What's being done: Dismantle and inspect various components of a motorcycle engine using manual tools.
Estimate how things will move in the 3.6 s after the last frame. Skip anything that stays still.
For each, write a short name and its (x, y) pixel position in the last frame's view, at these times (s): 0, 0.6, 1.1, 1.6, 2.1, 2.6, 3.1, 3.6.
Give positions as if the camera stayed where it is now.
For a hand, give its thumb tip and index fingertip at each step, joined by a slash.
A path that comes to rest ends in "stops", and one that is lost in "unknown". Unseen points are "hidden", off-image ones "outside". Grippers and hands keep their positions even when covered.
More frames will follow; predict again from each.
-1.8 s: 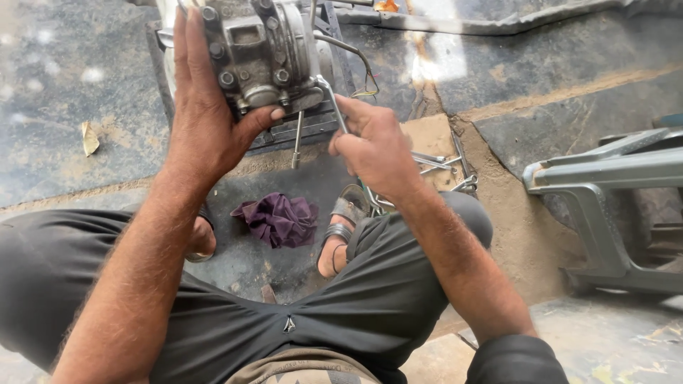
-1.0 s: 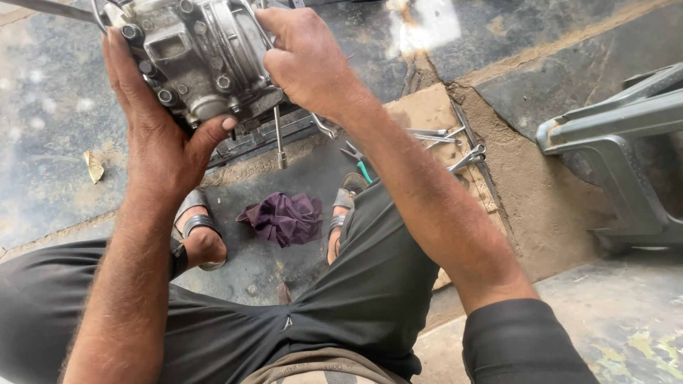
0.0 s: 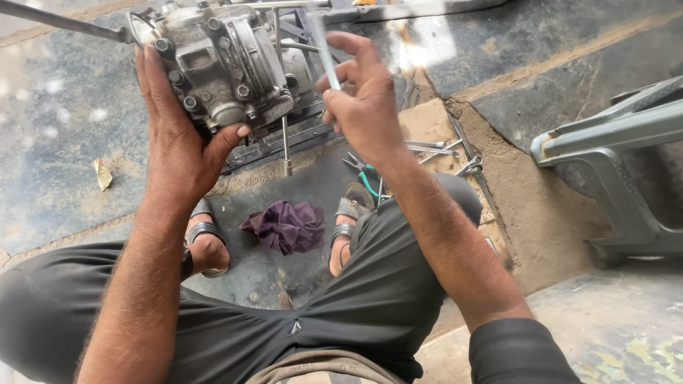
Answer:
offset ring spanner: (327, 62) (288, 70) (292, 83) (294, 76) (310, 51) (310, 83) (290, 68) (294, 71)
left hand: (251, 141)/(147, 65) (248, 144)/(151, 72) (245, 145)/(148, 73) (246, 146)/(156, 76) (248, 140)/(156, 71) (246, 140)/(150, 75) (242, 144)/(142, 71) (243, 146)/(145, 77)
right hand: (330, 91)/(330, 44) (316, 111)/(301, 77) (304, 113)/(306, 98) (297, 96)/(313, 97) (300, 56)/(308, 56) (324, 102)/(309, 63) (299, 82)/(276, 77) (300, 86)/(290, 84)

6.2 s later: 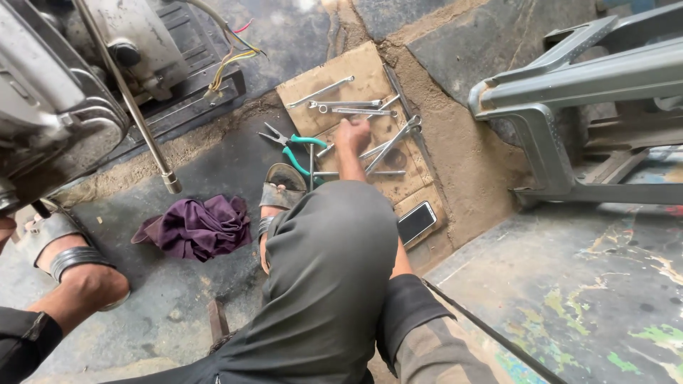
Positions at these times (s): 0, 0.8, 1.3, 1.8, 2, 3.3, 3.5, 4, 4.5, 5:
T-handle socket wrench: (365, 121) (415, 109) (459, 68) outside (314, 4) (228, 120) (209, 132) hidden hidden hidden
right hand: (342, 119)/(346, 122) (393, 114)/(392, 117) (444, 74)/(447, 70) outside outside outside outside outside outside outside

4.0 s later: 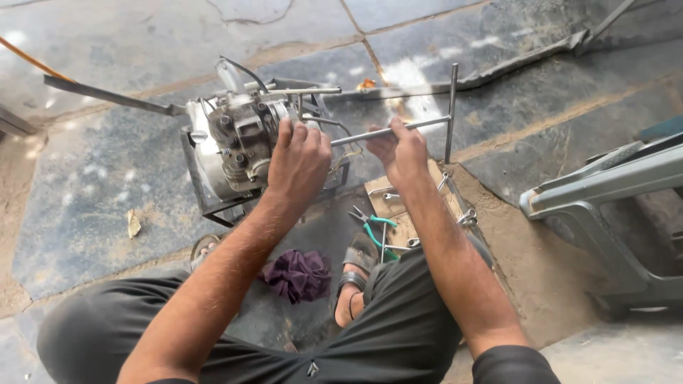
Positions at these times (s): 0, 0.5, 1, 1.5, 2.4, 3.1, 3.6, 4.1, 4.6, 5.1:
T-handle socket wrench: (379, 133) (380, 126) (384, 134) (383, 134) (380, 126) (373, 135) (378, 136) (431, 134) (436, 145) (399, 201)
left hand: (327, 150)/(318, 135) (360, 136)/(348, 142) (361, 143)/(346, 146) (369, 145)/(344, 149) (360, 140)/(344, 141) (350, 143)/(342, 139) (337, 146)/(341, 143) (419, 123)/(417, 133) (317, 170)/(319, 153) (273, 159)/(252, 99)
right hand: (398, 118)/(390, 119) (410, 111)/(401, 126) (461, 85)/(439, 101) (442, 71)/(437, 109) (485, 96)/(460, 112) (441, 110)/(424, 107) (430, 119)/(434, 113) (440, 138)/(446, 122) (436, 127)/(434, 129) (407, 194)/(402, 194)

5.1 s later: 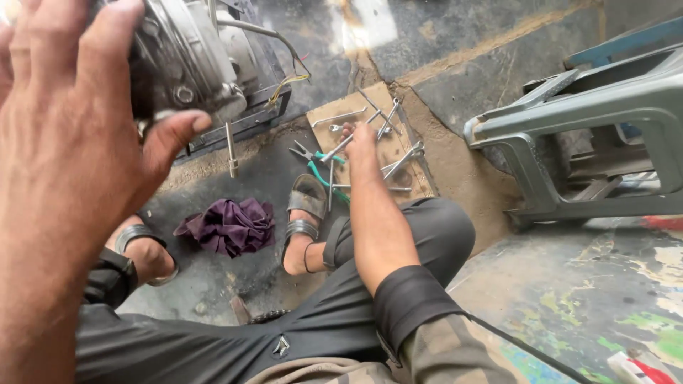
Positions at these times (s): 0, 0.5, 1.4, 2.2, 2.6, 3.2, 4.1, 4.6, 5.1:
T-handle socket wrench: (353, 135) (353, 135) (390, 144) stops
left hand: (193, 132)/(125, 22) (199, 154)/(131, 12) (199, 160)/(81, 24) (205, 156)/(87, 41) (205, 157)/(96, 51) (203, 151)/(77, 39) (201, 149)/(74, 41) (192, 145)/(78, 42) (190, 142)/(77, 39)
right hand: (360, 123)/(354, 123) (357, 129)/(354, 132) (223, 70)/(234, 110) (229, 88)/(223, 94) (229, 67)/(237, 93) (234, 91)/(223, 72) (228, 84)/(229, 80) (233, 43)/(232, 65) (223, 63)/(227, 81)

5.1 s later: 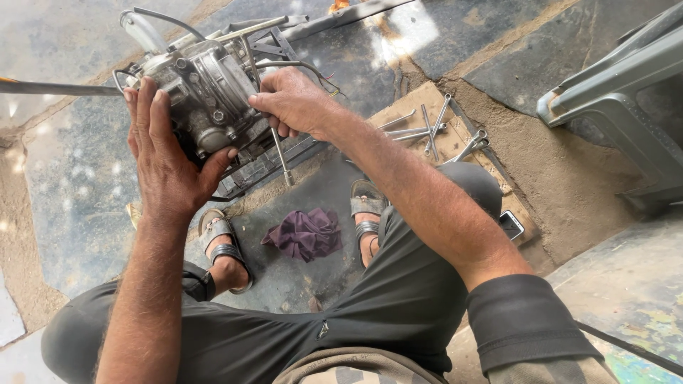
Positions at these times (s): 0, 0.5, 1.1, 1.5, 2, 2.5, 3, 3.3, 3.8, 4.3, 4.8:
right hand: (253, 98)/(260, 111) (258, 88)/(262, 92) (259, 105)/(257, 101) (256, 103)/(262, 110) (255, 98)/(264, 114) (258, 90)/(265, 107) (264, 114)/(257, 103) (257, 91)/(267, 110) (258, 109)/(259, 103) (253, 98)/(261, 114) (261, 117)/(255, 106)

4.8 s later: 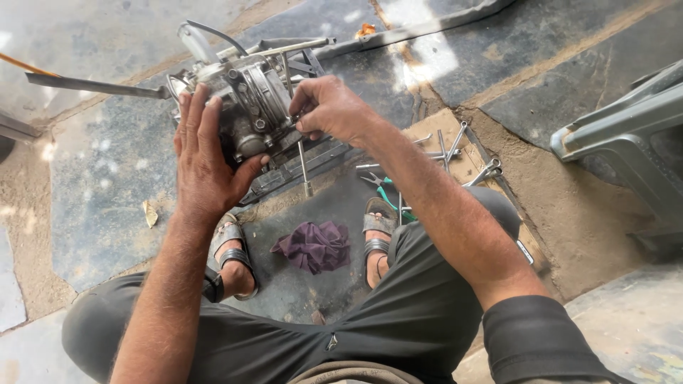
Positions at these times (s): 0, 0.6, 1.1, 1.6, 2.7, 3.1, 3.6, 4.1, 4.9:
small engine bolt: (293, 119) (291, 120) (294, 116) (293, 121) (290, 119) (289, 119) (296, 117) (296, 90) (294, 92)
right hand: (297, 125)/(293, 114) (294, 119)/(294, 117) (297, 98)/(302, 120) (297, 122)/(294, 113) (289, 106)/(295, 114) (290, 114)/(296, 122) (299, 120)/(295, 110) (304, 100)/(295, 82) (301, 93)/(294, 89)

